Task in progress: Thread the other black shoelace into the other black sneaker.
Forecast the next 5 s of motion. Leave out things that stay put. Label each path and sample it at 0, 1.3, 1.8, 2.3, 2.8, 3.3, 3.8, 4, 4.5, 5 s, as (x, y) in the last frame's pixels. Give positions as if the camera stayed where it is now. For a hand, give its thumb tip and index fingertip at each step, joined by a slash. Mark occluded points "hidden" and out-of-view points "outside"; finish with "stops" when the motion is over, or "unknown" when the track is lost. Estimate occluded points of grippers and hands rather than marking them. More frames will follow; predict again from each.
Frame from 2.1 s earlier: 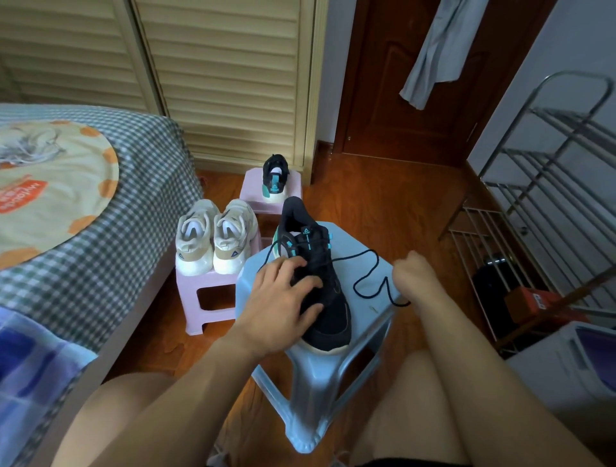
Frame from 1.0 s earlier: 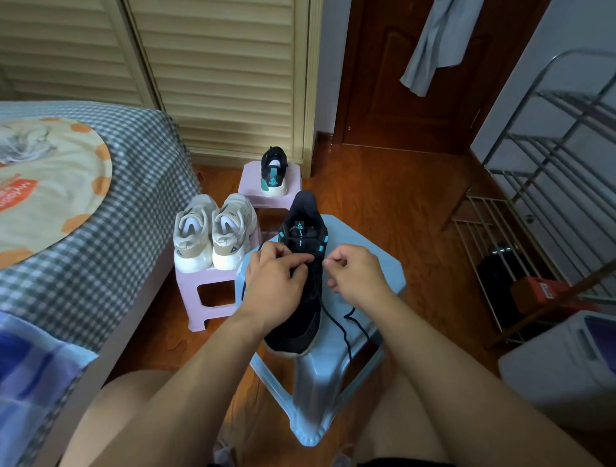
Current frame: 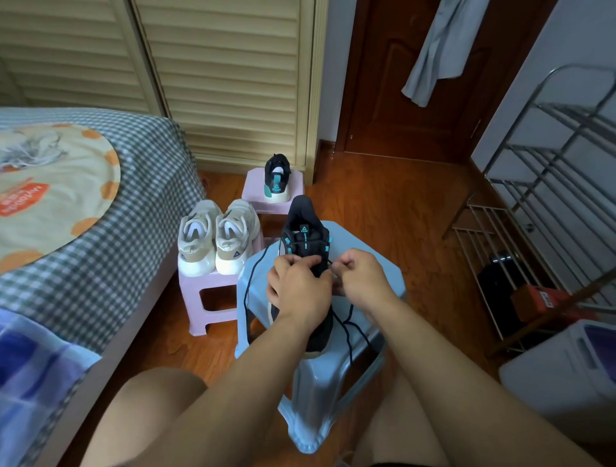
black sneaker with teal accents: (310, 265) (310, 272) (316, 270) (303, 283) stops
black shoelace: (341, 318) (332, 318) (333, 316) (308, 269) (303, 272) (254, 277) (278, 262) (288, 264) (294, 262) (295, 261)
left hand: (327, 264)/(318, 251) (311, 258)/(322, 255) (296, 258)/(303, 259) (97, 244)/(90, 232) (293, 272)/(289, 273) (232, 263)/(244, 257) (260, 262)/(268, 266) (280, 269)/(285, 267) (283, 255)/(285, 260) (283, 251)/(284, 260)
right hand: (336, 266)/(330, 270) (328, 265)/(327, 279) (347, 264)/(322, 238) (357, 265)/(329, 239) (353, 273)/(329, 242) (344, 264)/(324, 240) (344, 265)/(323, 242) (342, 262)/(322, 240) stops

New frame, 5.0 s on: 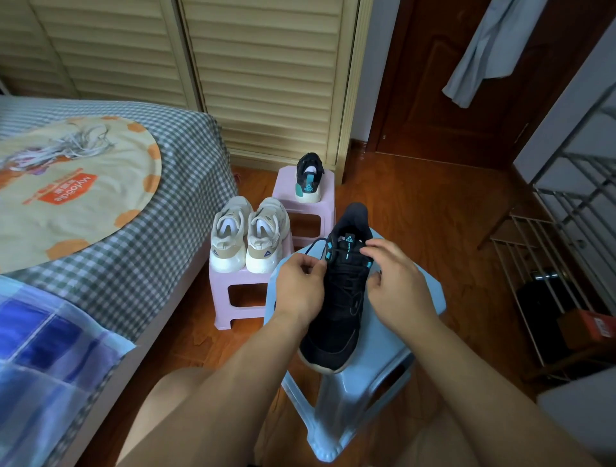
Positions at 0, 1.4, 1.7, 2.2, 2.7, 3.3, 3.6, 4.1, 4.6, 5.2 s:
black sneaker with teal accents: (341, 291) (332, 286) (328, 287) (334, 294) (338, 296) (345, 307) (339, 292) (342, 292) (346, 295) (347, 296)
black shoelace: (333, 269) (335, 261) (302, 232) (262, 240) (225, 247) (361, 265) (388, 307) (380, 308) (371, 285) (374, 272)
left hand: (321, 257)/(322, 266) (325, 241)/(325, 244) (223, 172)/(227, 173) unknown
right hand: (379, 274)/(362, 249) (369, 275)/(357, 249) (370, 269)/(354, 250) (364, 261)/(365, 252) (381, 274)/(361, 248) (371, 254)/(358, 255) (388, 271)/(379, 266) (375, 266)/(371, 268) (373, 266)/(370, 264) (376, 242)/(371, 243)

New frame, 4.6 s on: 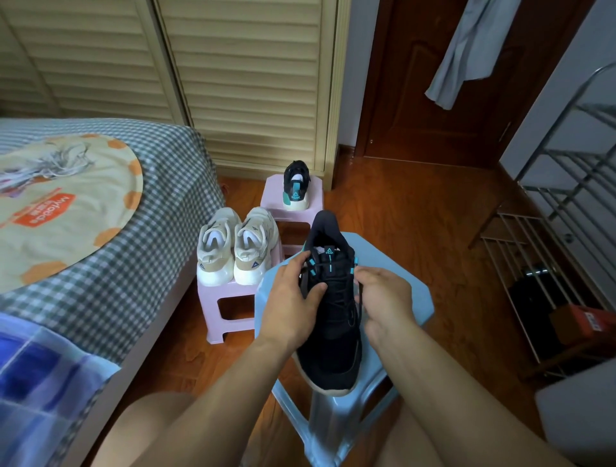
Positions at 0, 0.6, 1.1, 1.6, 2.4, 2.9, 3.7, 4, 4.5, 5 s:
black shoelace: (354, 294) (356, 280) (330, 284) (343, 255) (336, 275) (330, 274) stops
left hand: (322, 283)/(312, 251) (322, 283)/(310, 251) (304, 266)/(314, 248) (291, 264)/(298, 275) (275, 254)/(265, 249) (311, 256)/(303, 267) (303, 269)/(296, 287) (327, 291)/(309, 287) (305, 280)/(299, 294) (326, 298)/(304, 300)
right hand: (357, 273)/(353, 272) (359, 249)/(354, 250) (386, 214)/(389, 226) (401, 207)/(391, 212) (344, 261)/(349, 255) (347, 263)/(351, 271) (352, 273)/(346, 280) (337, 296)/(338, 289) (351, 284)/(347, 293) (339, 301)/(342, 312)

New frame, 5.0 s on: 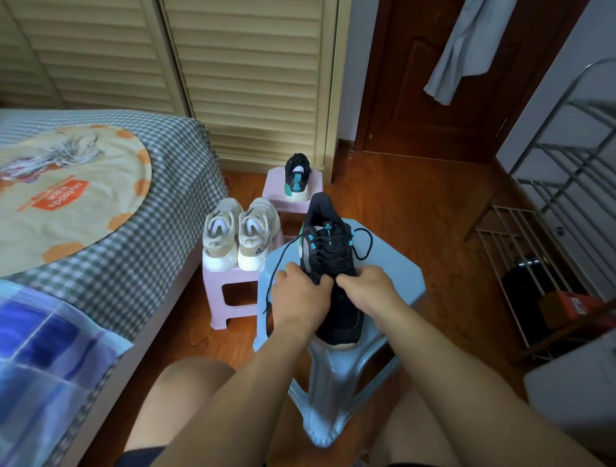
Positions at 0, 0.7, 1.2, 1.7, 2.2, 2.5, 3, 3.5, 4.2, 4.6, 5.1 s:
black shoelace: (331, 250) (336, 251) (334, 246) (331, 248) (334, 218) (349, 218) (343, 229) (339, 226) (345, 211) (350, 224) (333, 227)
left hand: (327, 276)/(307, 279) (320, 260)/(311, 238) (317, 260)/(313, 251) (287, 230)/(300, 231) (329, 205)/(340, 216) (342, 192)/(347, 215) (331, 221)/(339, 221) (292, 206)/(305, 219) (352, 212)/(348, 235) (341, 217)/(346, 231) (325, 211)/(320, 209)
right hand: (340, 279)/(342, 289) (355, 215)/(348, 208) (337, 227)/(330, 219) (362, 228)/(356, 230) (345, 184)/(340, 184) (340, 180)/(344, 208) (339, 206)/(343, 235) (380, 207)/(373, 210) (350, 188)/(340, 191) (384, 213)/(369, 212) (338, 227)/(337, 233)

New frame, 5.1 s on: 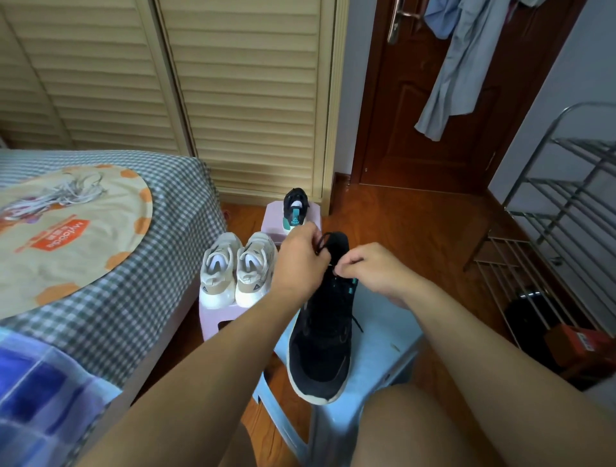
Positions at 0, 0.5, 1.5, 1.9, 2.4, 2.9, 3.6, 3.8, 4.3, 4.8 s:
black sneaker with teal accents: (323, 320) (323, 320) (323, 320) (323, 320) (330, 313) (345, 300) (355, 302) stops
black shoelace: (331, 265) (335, 262) (333, 272) (331, 256) (342, 272) stops
black sneaker with teal accents: (295, 209) (295, 209) (295, 209) (295, 209) (295, 209) (295, 209) (295, 209) (296, 201) (301, 204) (293, 245)
left hand: (322, 250)/(317, 249) (309, 262)/(308, 282) (333, 275)/(335, 268) (329, 251)/(316, 258) (347, 317)/(311, 280) (307, 308)/(290, 273) (281, 225)/(290, 221) (296, 218)/(293, 204) (291, 204)/(289, 200) (272, 261)/(273, 252)
right hand: (336, 266)/(335, 272) (366, 256)/(369, 261) (334, 264)/(329, 265) (337, 254)/(328, 250) (378, 252)/(340, 243) (390, 324)/(379, 299) (327, 199)/(325, 190) (321, 212)/(314, 191) (322, 216)/(316, 192) (367, 258)/(371, 230)

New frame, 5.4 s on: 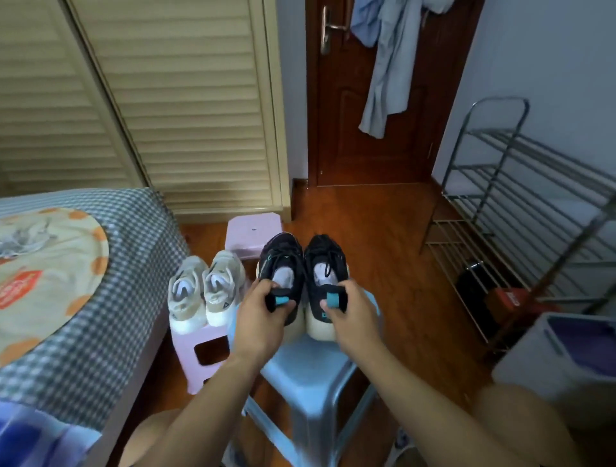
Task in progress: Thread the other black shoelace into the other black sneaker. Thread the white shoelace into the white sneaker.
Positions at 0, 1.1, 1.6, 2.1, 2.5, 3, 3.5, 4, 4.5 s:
black sneaker with teal accents: (325, 283) outside outside outside hidden hidden hidden hidden hidden
black sneaker with teal accents: (283, 281) (592, 129) (597, 138) (587, 127) hidden hidden hidden hidden hidden
white sneaker: (224, 287) (224, 287) (224, 287) (224, 287) (224, 287) (212, 286) (220, 233) (315, 301) (320, 315)
left hand: (292, 303)/(286, 297) (567, 138)/(570, 132) (566, 154)/(571, 120) (420, 194)/(434, 189) (166, 328)/(179, 327) (136, 348)/(148, 344) (168, 349)/(178, 346) (277, 331)/(276, 311) (302, 349)/(302, 332)
right hand: (321, 302)/(328, 294) (594, 157)/outside (588, 162)/outside (454, 162)/(466, 146) (253, 287)/(246, 284) (209, 296)/(217, 286) (240, 247)/(241, 238) (360, 270)/(353, 245) (328, 280)/(338, 253)

